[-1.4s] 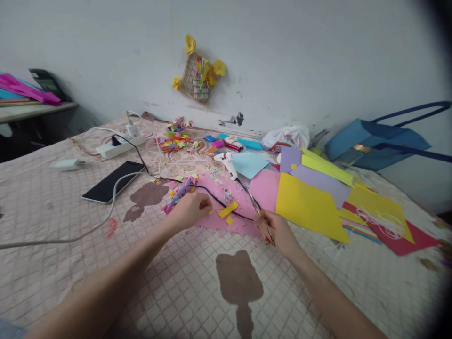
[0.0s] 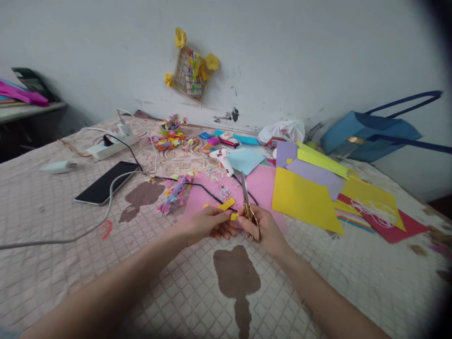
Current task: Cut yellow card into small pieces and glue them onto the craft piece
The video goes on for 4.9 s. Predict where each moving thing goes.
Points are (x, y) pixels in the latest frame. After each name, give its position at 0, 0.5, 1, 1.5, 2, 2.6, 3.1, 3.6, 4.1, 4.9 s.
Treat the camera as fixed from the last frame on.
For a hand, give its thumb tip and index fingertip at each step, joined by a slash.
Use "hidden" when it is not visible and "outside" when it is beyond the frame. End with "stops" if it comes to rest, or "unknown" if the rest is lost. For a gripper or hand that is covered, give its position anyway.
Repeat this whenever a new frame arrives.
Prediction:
gold-handled scissors: (248, 208) (246, 210) (247, 212) (236, 220) (237, 220) (237, 221) (238, 218) (273, 195) (276, 193) (277, 193)
small yellow card piece: (234, 217) (236, 214) (231, 203) (221, 194) (222, 195) (222, 195) (221, 194) (223, 197) (225, 199) (235, 215)
left hand: (235, 212)/(235, 226) (237, 211)/(233, 218) (230, 205)/(227, 210) (221, 195)/(219, 200) (222, 196)/(220, 201) (222, 196)/(220, 201) (221, 195)/(219, 200) (224, 198)/(221, 202) (224, 199)/(223, 203) (237, 216)/(233, 221)
right hand: (238, 218)/(240, 220) (238, 215)/(240, 223) (243, 211)/(242, 227) (231, 225)/(240, 236) (231, 225)/(238, 236) (232, 224)/(238, 236) (235, 220)/(239, 232) (274, 199)/(280, 202) (276, 197)/(282, 200) (279, 199)/(284, 201)

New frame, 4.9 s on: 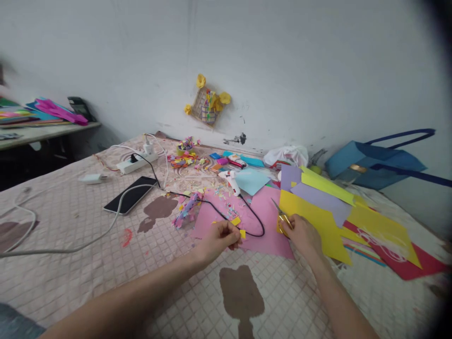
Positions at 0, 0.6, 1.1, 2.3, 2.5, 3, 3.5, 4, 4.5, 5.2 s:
gold-handled scissors: (282, 216) (281, 217) (287, 223) (287, 223) (287, 223) (284, 217) (288, 218) (271, 224) stops
small yellow card piece: (242, 234) (233, 218) (243, 230) (245, 240) (246, 240) (242, 235) (241, 230) (252, 229) (249, 234) (250, 232)
left hand: (244, 234)/(240, 239) (232, 217)/(229, 223) (243, 231)/(240, 236) (245, 241)/(241, 246) (247, 242)/(242, 245) (246, 236)/(239, 242) (243, 232)/(238, 236) (253, 229)/(247, 233) (242, 222)/(238, 230) (183, 217)/(172, 207)
right hand: (283, 221)/(289, 224) (283, 222)/(288, 224) (243, 236)/(243, 239) (248, 237)/(245, 230) (248, 239)/(246, 231) (279, 221)/(279, 222) (287, 223)/(295, 227) (258, 227)/(256, 232) (254, 232)/(255, 238) (254, 231)/(256, 237)

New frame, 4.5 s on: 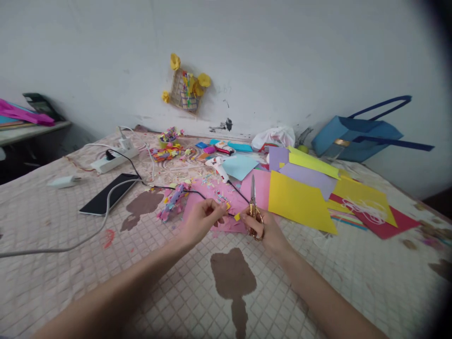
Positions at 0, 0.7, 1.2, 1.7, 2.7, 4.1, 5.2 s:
gold-handled scissors: (254, 208) (254, 206) (251, 210) (251, 209) (251, 215) (238, 229) (239, 230)
small yellow card piece: (237, 218) (237, 215) (235, 220) (235, 219) (230, 210) (225, 205) (225, 204)
left hand: (228, 207)/(225, 216) (164, 209)/(153, 201) (234, 217)/(233, 216) (238, 216)/(233, 220) (231, 209)/(228, 215) (226, 204)/(225, 209) (225, 204)/(225, 209)
right hand: (241, 215)/(244, 221) (242, 214)/(244, 220) (238, 217)/(240, 224) (238, 216)/(241, 223) (246, 216)/(242, 229) (234, 231)/(240, 245) (233, 232)/(239, 245)

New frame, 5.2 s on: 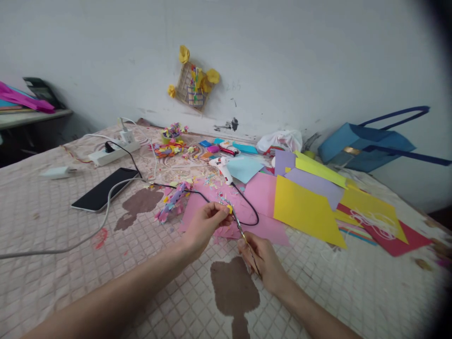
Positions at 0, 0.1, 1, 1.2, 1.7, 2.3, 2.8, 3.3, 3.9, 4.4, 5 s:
gold-handled scissors: (244, 238) (243, 237) (245, 235) (244, 237) (243, 236) (243, 237) (243, 236) (254, 224) (261, 224) stops
small yellow card piece: (230, 209) (230, 209) (230, 207) (230, 208) (229, 207) (229, 207) (229, 207) (242, 220) (246, 231) (242, 230) (241, 230)
right hand: (237, 240)/(243, 254) (237, 240)/(243, 254) (241, 238)/(241, 256) (240, 238)/(240, 257) (238, 238)/(241, 256) (237, 238)/(242, 255) (237, 239)/(241, 256) (251, 225)/(245, 239) (251, 230)/(257, 239) (248, 229)/(248, 236) (246, 228)/(248, 237)

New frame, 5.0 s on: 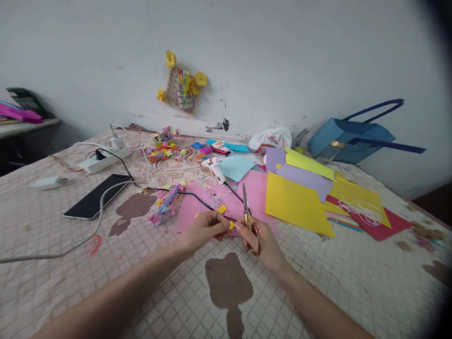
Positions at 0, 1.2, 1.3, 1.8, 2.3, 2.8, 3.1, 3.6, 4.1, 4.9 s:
gold-handled scissors: (248, 218) (246, 220) (247, 219) (240, 227) (236, 233) stops
small yellow card piece: (232, 226) (232, 228) (231, 227) (223, 210) (221, 205) stops
left hand: (234, 224)/(229, 230) (235, 227)/(230, 234) (234, 225)/(229, 232) (223, 209)/(222, 215) (219, 206)/(219, 211) stops
right hand: (237, 224)/(239, 232) (235, 229)/(237, 234) (235, 226)/(237, 234) (236, 228)/(235, 245) (230, 235)/(233, 248) stops

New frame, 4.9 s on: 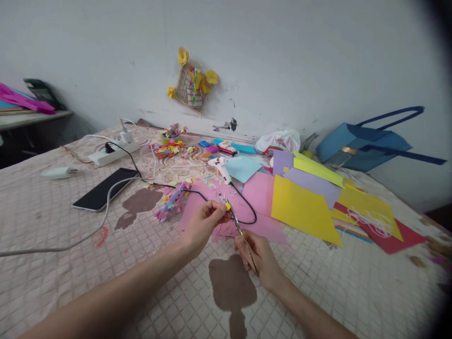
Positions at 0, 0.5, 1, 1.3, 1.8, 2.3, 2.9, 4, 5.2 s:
gold-handled scissors: (242, 234) (242, 234) (242, 235) (241, 235) (241, 235) (240, 233) (241, 233) (255, 219) (253, 223)
small yellow card piece: (228, 206) (228, 205) (228, 206) (228, 205) (228, 205) (228, 205) (228, 205) (239, 231) (234, 215)
left hand: (228, 207)/(226, 211) (227, 207)/(226, 212) (228, 207)/(227, 213) (227, 206)/(227, 212) (226, 206)/(226, 212) (225, 206)/(226, 212) (226, 205)/(227, 212) (242, 230)/(237, 235) (235, 217)/(232, 221)
right hand: (236, 236)/(239, 251) (236, 236)/(242, 252) (238, 236)/(238, 253) (236, 235)/(238, 252) (235, 234)/(238, 252) (235, 235)/(238, 251) (235, 234)/(237, 250) (243, 228)/(244, 234) (251, 223)/(248, 241)

